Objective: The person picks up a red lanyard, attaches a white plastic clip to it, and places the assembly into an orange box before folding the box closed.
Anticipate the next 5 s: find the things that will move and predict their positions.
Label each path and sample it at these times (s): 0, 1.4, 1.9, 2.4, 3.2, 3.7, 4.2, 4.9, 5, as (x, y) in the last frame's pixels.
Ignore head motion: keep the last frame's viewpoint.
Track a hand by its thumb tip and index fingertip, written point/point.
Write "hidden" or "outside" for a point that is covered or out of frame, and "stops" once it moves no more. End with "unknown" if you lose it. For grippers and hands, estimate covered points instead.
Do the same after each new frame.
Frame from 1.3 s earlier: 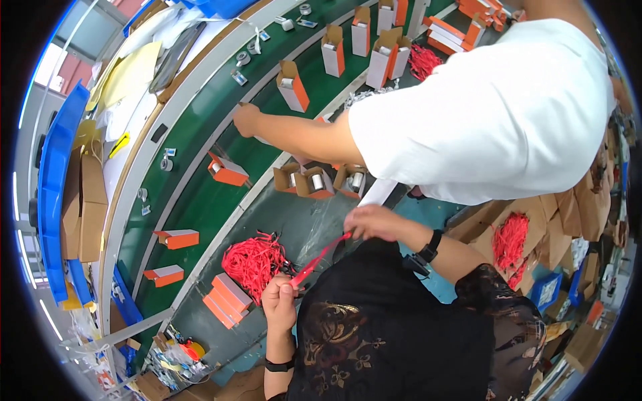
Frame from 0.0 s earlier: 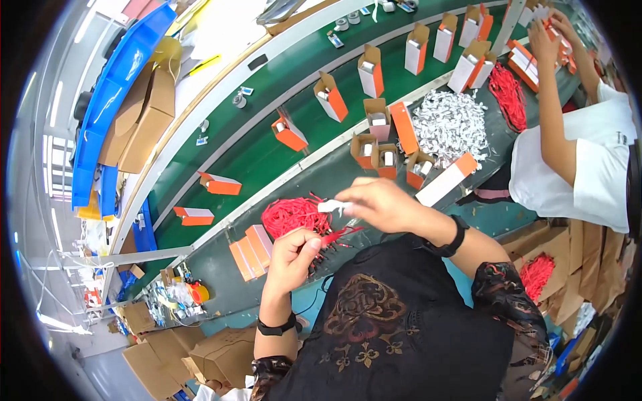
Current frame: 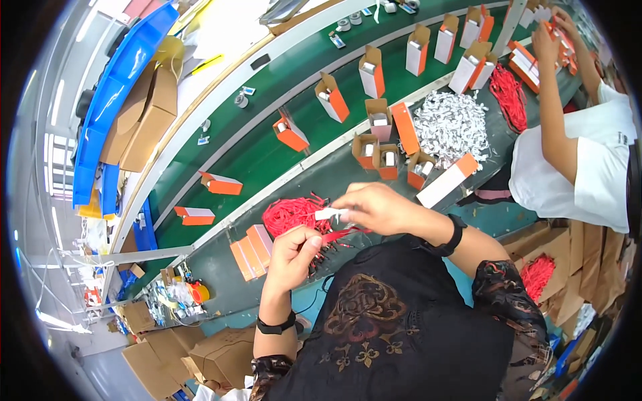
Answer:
red lanyard: (335, 237) (333, 230) (329, 219) (335, 216) hidden hidden hidden hidden hidden
left hand: (319, 238)/(321, 246) (337, 244)/(335, 240) (323, 226)/(332, 222) (314, 214)/(346, 212) (294, 249)/(301, 245) (294, 240)/(293, 241) (279, 229)/(276, 228) (221, 245)/(217, 235) (221, 233)/(219, 222)
right hand: (349, 212)/(343, 202) (339, 223)/(335, 219) (342, 227)/(336, 219) (350, 227)/(341, 218) (358, 82)/(357, 78) (354, 85)/(357, 79) (365, 194)/(363, 185) (284, 252)/(272, 225) (291, 251)/(285, 220)

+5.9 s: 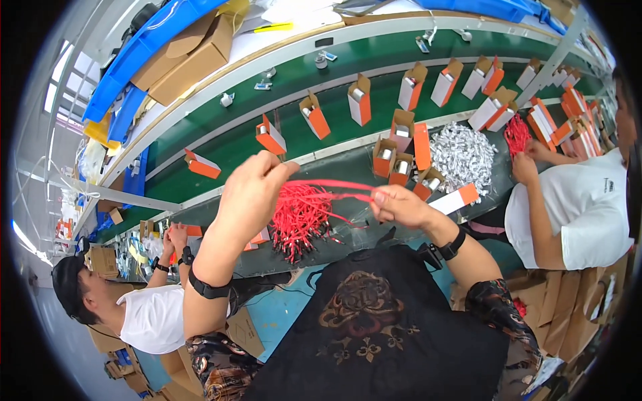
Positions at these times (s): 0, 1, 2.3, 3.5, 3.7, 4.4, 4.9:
red lanyard: (331, 185) hidden (362, 198) (359, 213) (364, 199) (348, 192) (350, 210)
white plastic clip: hidden hidden hidden (367, 227) (364, 174) (340, 183) (375, 176)
left hand: (280, 193)/(290, 167) (365, 217)/(375, 204) (350, 192)/(351, 189) (351, 204)/(349, 208) (360, 205)/(361, 207) (344, 194)/(347, 195) (350, 214)/(351, 204)
right hand: (373, 196)/(376, 217) (379, 219)/(379, 225) (448, 163)/(445, 159) (374, 225)/(370, 221) (372, 188)/(372, 179) (357, 181)/(353, 182) (359, 218)/(355, 202)

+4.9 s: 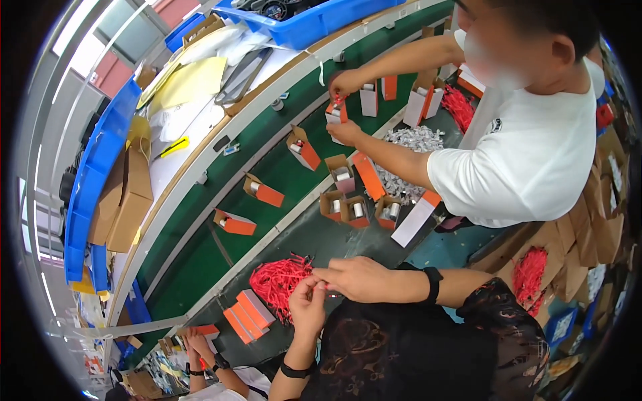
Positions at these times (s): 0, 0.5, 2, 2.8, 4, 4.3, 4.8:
red lanyard: (323, 284) (367, 214) hidden hidden hidden hidden hidden
white plastic clip: (331, 244) (356, 221) hidden hidden hidden hidden hidden
orange and white box: (334, 207) (334, 207) (310, 292) (322, 313) (324, 293) (311, 301) (306, 303)
left hand: (326, 285)/(322, 276) (329, 249)/(297, 222) (314, 305)/(298, 260) (290, 284)/(302, 266) (320, 283)/(304, 261) (310, 290)/(293, 269) (324, 294)/(269, 272)
right hand: (334, 290)/(323, 278) (367, 216)/(363, 213) (331, 299)/(304, 255) (311, 294)/(296, 265) (329, 279)/(314, 258) (314, 285)/(299, 267) (302, 267)/(299, 262)

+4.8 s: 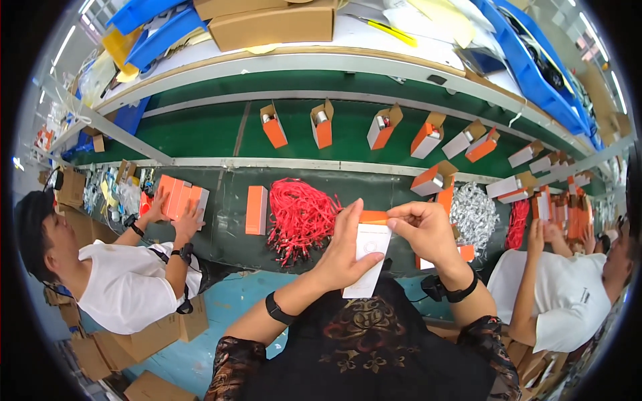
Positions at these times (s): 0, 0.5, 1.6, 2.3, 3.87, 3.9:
orange and white box: (367, 255) (361, 259) (333, 261) (365, 260) stops
left hand: (379, 258)/(354, 202) (376, 266)/(353, 208) (336, 247)/(325, 213) (385, 276)/(347, 202) (389, 266)/(373, 205) (388, 265)/(371, 205)
right hand: (390, 222)/(389, 216) (389, 237)/(387, 231) (344, 240)/(334, 219) (377, 244)/(357, 209) (396, 242)/(391, 221) (395, 242)/(389, 222)

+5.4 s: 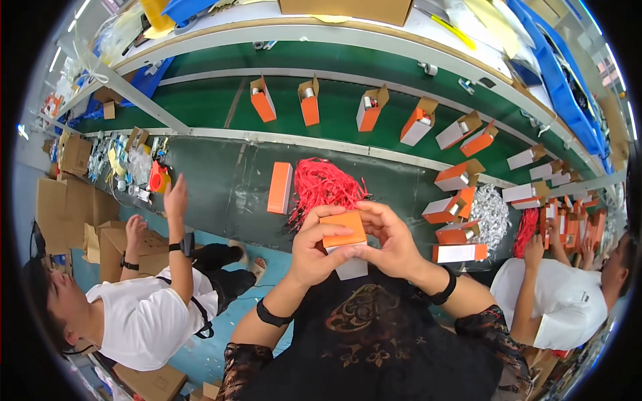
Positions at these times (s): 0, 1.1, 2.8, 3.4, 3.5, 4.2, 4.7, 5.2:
orange and white box: (345, 242) (321, 243) (345, 269) (370, 281) (370, 280) (367, 282) (366, 283) (363, 277)
left hand: (352, 250)/(349, 230) (308, 239)/(303, 236) (349, 281)/(363, 243) (374, 294)/(387, 257) (376, 291)/(386, 255) (375, 288)/(386, 256) (375, 288)/(384, 257) (375, 275)/(378, 247)
right hand: (351, 251)/(355, 208) (312, 253)/(314, 210) (381, 266)/(365, 241) (406, 272)/(396, 250) (404, 270)/(398, 243) (406, 279)/(396, 251) (404, 279)/(395, 254) (403, 269)/(402, 249)

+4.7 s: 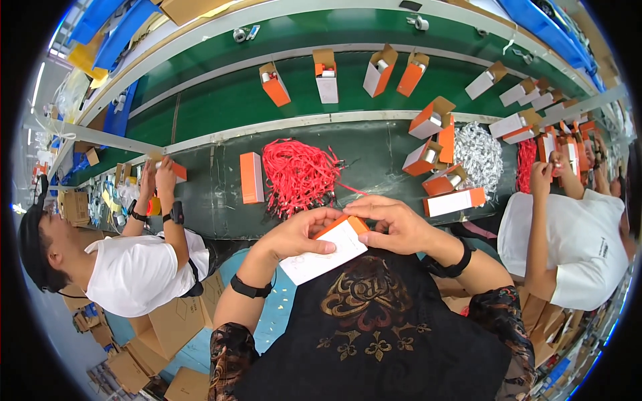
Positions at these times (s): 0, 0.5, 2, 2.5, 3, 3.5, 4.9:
orange and white box: (325, 250) (323, 244) (323, 243) (325, 241) (331, 245) (325, 247) (246, 172)
left hand: (336, 253)/(345, 220) (334, 240)/(338, 211) unknown
right hand: (365, 238)/(346, 213) (361, 228)/(356, 206) (374, 227)/(367, 222) (369, 227)/(364, 213) (372, 224)/(362, 208) (365, 238)/(357, 220) (341, 186)/(345, 183)

